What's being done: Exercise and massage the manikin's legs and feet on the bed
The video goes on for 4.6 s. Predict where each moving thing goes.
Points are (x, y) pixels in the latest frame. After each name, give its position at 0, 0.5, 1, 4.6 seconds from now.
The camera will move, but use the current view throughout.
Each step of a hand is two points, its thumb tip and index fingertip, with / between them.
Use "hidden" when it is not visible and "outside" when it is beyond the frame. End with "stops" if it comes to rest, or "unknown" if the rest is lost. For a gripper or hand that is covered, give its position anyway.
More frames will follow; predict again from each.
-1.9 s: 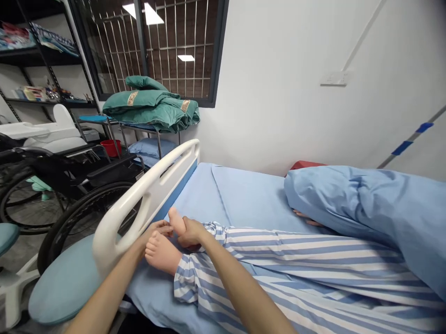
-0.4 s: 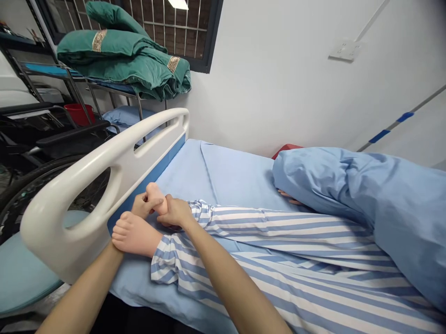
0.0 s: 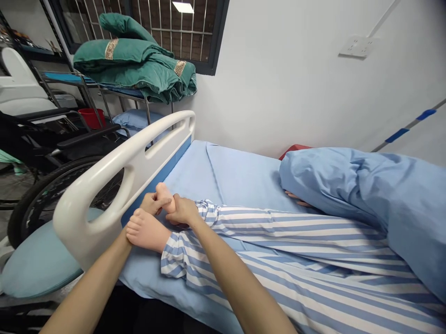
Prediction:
manikin in striped pajamas: (300, 252) (300, 251) (296, 250) (327, 270)
left hand: (138, 216)/(145, 212) (140, 215)/(148, 216) (137, 217)/(147, 215) (150, 239)/(145, 231)
right hand: (167, 218)/(174, 204) (167, 217)/(174, 203) (165, 216)/(174, 204) (158, 260)/(157, 234)

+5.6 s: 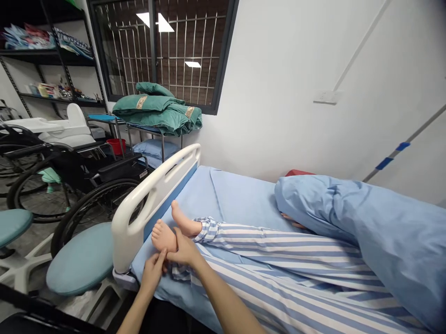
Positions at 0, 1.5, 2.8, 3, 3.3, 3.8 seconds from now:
manikin in striped pajamas: (289, 265) (299, 282) stops
left hand: (167, 250)/(168, 261) (176, 267)/(177, 255) (210, 214)/(208, 219) (208, 213)/(207, 219) (223, 205)/(223, 213) (230, 213)/(229, 219)
right hand: (168, 255)/(171, 235) (195, 219)/(193, 218) (213, 210)/(216, 217) (220, 211)/(224, 219) (227, 206)/(229, 214) (238, 213)/(242, 221)

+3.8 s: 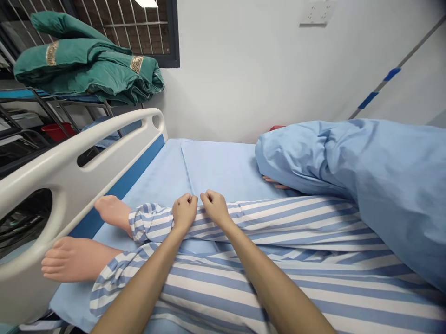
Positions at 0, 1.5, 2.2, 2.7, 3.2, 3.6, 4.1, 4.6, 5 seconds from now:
left hand: (194, 196)/(191, 205) (240, 188)/(241, 199) (256, 191)/(258, 202) (280, 189)/(283, 198) (299, 182)/(300, 192) (300, 190)/(300, 200) (202, 192)/(198, 202) (170, 205)/(171, 212) (167, 203)/(170, 208)
right hand: (204, 194)/(209, 204) (252, 189)/(259, 201) (272, 189)/(282, 200) (293, 183)/(298, 195) (302, 183)/(306, 195) (327, 179)/(326, 191) (318, 183)/(319, 195) unknown

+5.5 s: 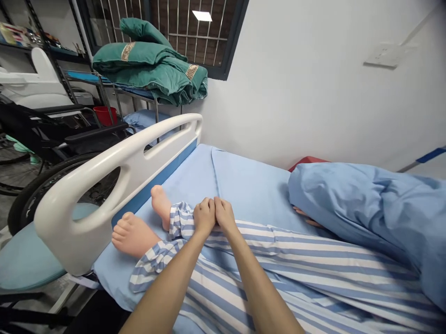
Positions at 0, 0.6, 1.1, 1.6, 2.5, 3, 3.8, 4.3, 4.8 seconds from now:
left hand: (213, 202)/(215, 211) (228, 205)/(231, 213) (235, 207)/(238, 218) (247, 215)/(246, 224) (261, 220)/(260, 230) (299, 225)/(297, 235) (309, 234)/(306, 246) (206, 208)/(203, 216) (205, 210)/(203, 212)
right hand: (217, 198)/(219, 210) (235, 198)/(237, 209) (249, 206)/(250, 218) (268, 213)/(273, 227) (296, 219)/(300, 234) (315, 223)/(316, 235) (330, 228)/(324, 237) (326, 228)/(320, 237) (257, 203)/(260, 217)

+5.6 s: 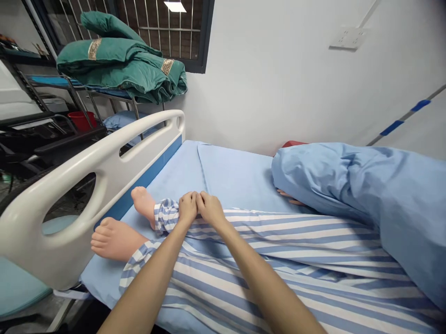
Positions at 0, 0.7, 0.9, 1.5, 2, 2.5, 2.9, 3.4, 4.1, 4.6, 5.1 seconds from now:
left hand: (196, 193)/(197, 202) (215, 195)/(218, 205) (214, 197)/(217, 207) (232, 195)/(234, 204) (248, 190)/(250, 205) (254, 193)/(254, 208) (277, 191)/(279, 204) (280, 202)/(282, 217) (183, 236)/(183, 255) (179, 243)/(182, 247) (180, 239)/(183, 245)
right hand: (197, 194)/(200, 204) (222, 189)/(226, 200) (232, 190)/(236, 202) (240, 190)/(244, 201) (255, 194)/(257, 206) (276, 198)/(283, 211) (289, 194)/(289, 208) (307, 199)/(298, 207) (283, 205)/(285, 216) (169, 256)/(175, 274) (180, 244)/(184, 261)

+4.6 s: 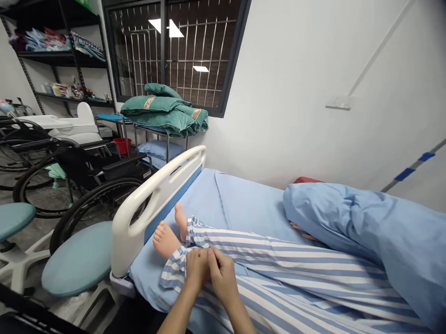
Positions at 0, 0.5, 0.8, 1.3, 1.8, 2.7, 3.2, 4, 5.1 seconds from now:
left hand: (208, 253)/(210, 258) (210, 249)/(211, 256) (211, 238)/(216, 253) (214, 247)/(217, 258) (217, 247)/(219, 257) (220, 249)/(220, 259) (221, 250)/(220, 260) (221, 260)/(223, 265) (130, 289)/(132, 278)
right hand: (210, 253)/(213, 268) (213, 250)/(215, 265) (220, 247)/(218, 261) (221, 247)/(218, 260) (224, 247)/(221, 261) (226, 251)/(227, 266) (227, 251)/(229, 266) (226, 253)/(225, 267) (219, 250)/(228, 263)

